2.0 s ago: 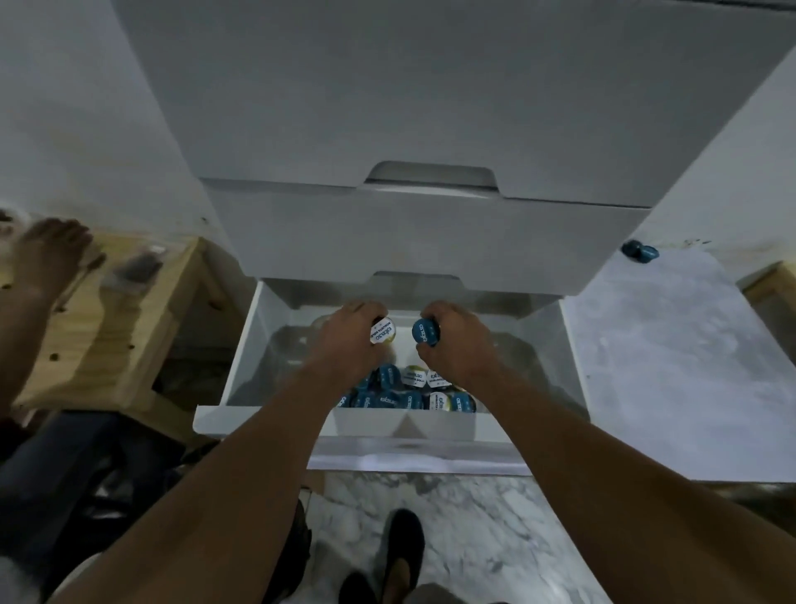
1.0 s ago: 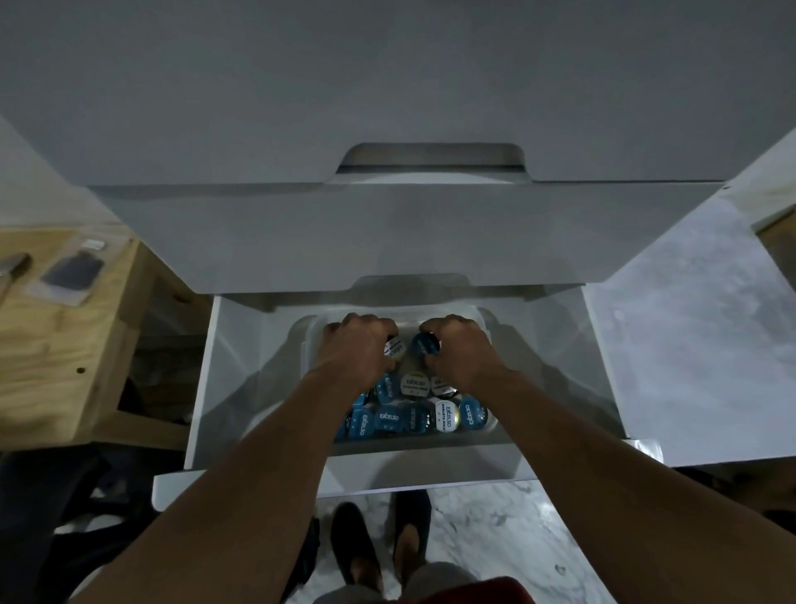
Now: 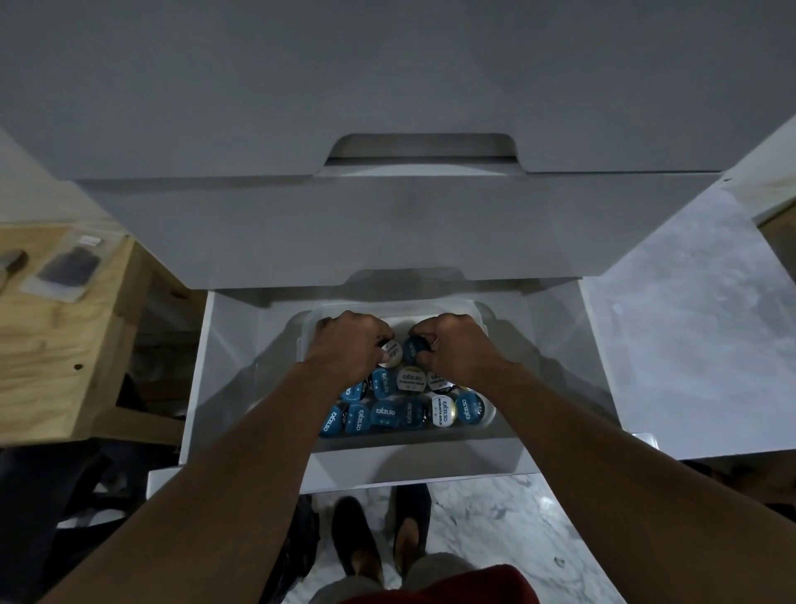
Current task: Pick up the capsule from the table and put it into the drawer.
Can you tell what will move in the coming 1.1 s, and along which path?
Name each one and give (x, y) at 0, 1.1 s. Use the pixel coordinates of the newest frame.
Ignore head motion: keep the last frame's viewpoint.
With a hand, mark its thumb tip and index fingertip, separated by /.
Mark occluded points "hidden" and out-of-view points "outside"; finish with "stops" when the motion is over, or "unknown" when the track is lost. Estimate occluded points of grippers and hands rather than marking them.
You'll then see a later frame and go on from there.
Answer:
blue coffee capsule: (417, 349) (441, 399)
left hand: (390, 353)/(390, 330) (472, 345)/(459, 335)
right hand: (420, 354)/(411, 331) (580, 353)/(579, 334)

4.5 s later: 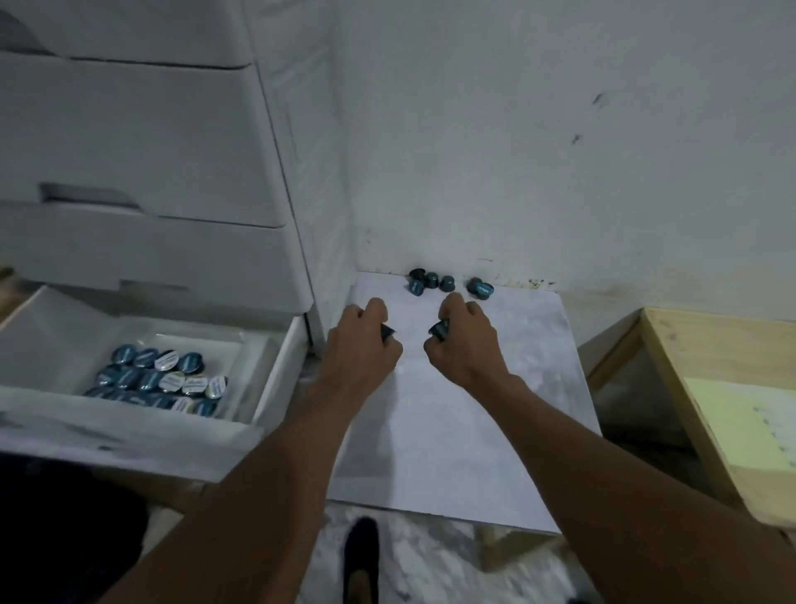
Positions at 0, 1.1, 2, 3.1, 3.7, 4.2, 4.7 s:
white-lidded coffee capsule: (386, 331) (78, 351) (200, 345) (208, 355) (205, 360) stops
blue coffee capsule: (439, 330) (159, 355) (218, 348) (226, 356) (224, 362) stops
left hand: (389, 336)/(382, 321) (78, 361)/(89, 324) (192, 352)/(210, 328) (196, 359)/(213, 342) stops
right hand: (433, 336)/(442, 319) (148, 368)/(160, 338) (214, 357)/(220, 346) (225, 362)/(235, 345) stops

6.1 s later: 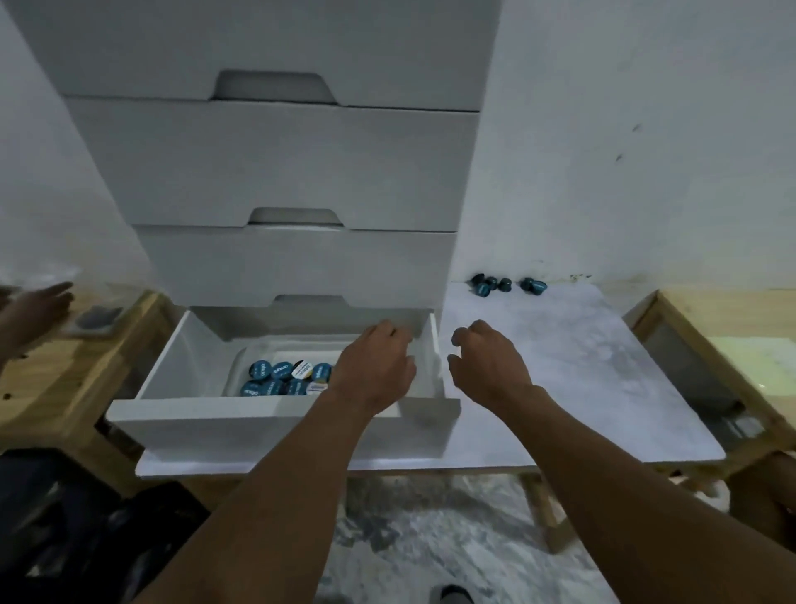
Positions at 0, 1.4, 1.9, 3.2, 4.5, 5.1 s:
blue coffee capsule: (481, 289) (481, 289) (487, 290) (504, 323) (257, 340) (270, 344)
white-lidded coffee capsule: (505, 285) (505, 285) (504, 282) (546, 318) (292, 336) (294, 343)
left hand: (411, 350)/(407, 332) (497, 274)/(488, 268) (493, 285)/(484, 277) (523, 331)/(508, 311) (255, 340)/(254, 320) (262, 345)/(265, 327)
right hand: (459, 355)/(461, 347) (520, 277)/(515, 272) (510, 279)/(506, 276) (550, 319)/(540, 297) (289, 342)/(289, 324) (290, 347)/(293, 330)

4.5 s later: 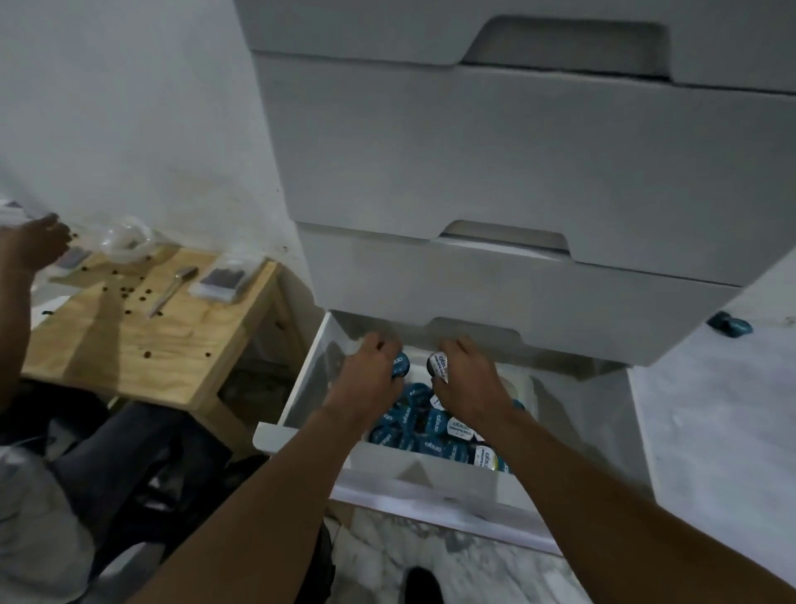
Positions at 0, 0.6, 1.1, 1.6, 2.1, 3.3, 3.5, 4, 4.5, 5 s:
white-lidded coffee capsule: (438, 365) (432, 367) (431, 371) (428, 373) (425, 373) (418, 369) stops
left hand: (403, 371)/(401, 342) (399, 367)/(402, 343) (399, 370)/(404, 352) (398, 370)/(404, 356) (391, 368)/(404, 362) (436, 382)/(425, 353) (516, 423)/(497, 385) outside outside (756, 324)/(747, 309)
right hand: (438, 377)/(438, 352) (431, 375)/(433, 352) (432, 379)/(432, 359) (435, 377)/(431, 361) (441, 378)/(426, 365) (510, 380)/(514, 367) (593, 421)/(597, 401) outside outside (790, 340)/(787, 329)

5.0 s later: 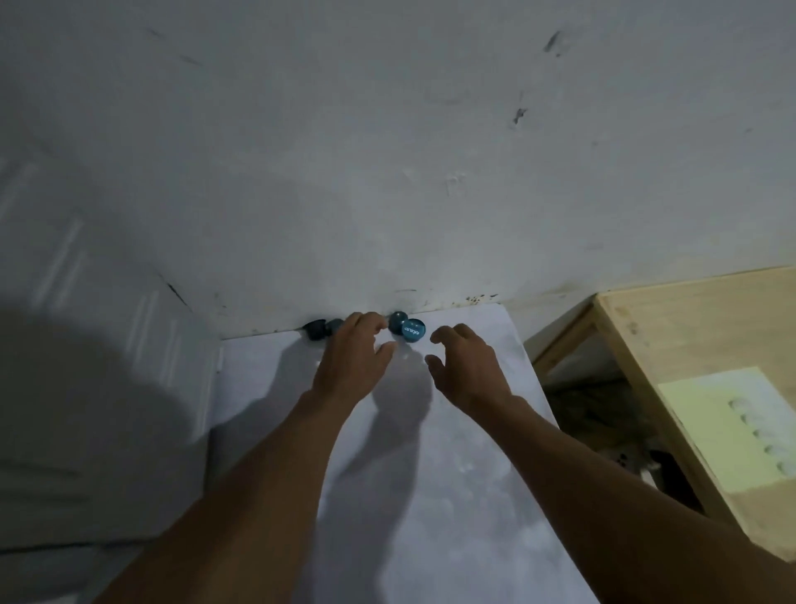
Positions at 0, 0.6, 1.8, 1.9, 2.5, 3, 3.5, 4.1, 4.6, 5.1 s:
blue coffee capsule: (398, 323) (398, 324) (395, 450) (389, 507) outside outside outside outside outside outside
blue coffee capsule: (413, 330) (427, 331) (467, 435) (470, 496) outside outside outside outside outside outside
left hand: (392, 343)/(385, 323) (400, 336)/(395, 318) (414, 478)/(395, 460) (406, 545)/(398, 497) outside outside outside outside outside outside
right hand: (427, 353)/(432, 334) (426, 330)/(422, 324) (457, 464)/(447, 416) (461, 529)/(450, 474) outside outside outside outside outside outside

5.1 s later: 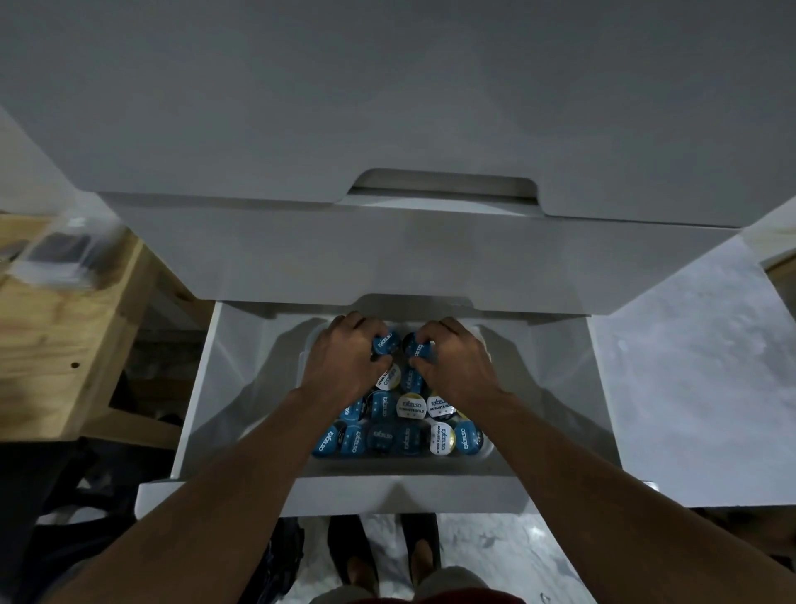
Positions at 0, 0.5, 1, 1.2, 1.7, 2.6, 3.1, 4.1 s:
left hand: (385, 356)/(382, 332) (382, 349)/(382, 333) (379, 347)/(380, 332) (368, 340)/(371, 324) (421, 364)/(404, 338) outside/(792, 276) (733, 237)/(708, 222) (609, 214)/(596, 219)
right hand: (414, 361)/(420, 341) (419, 354)/(417, 339) (416, 349)/(417, 334) (423, 343)/(424, 332) (503, 355)/(500, 339) outside (770, 252)/(761, 233) (618, 223)/(610, 215)

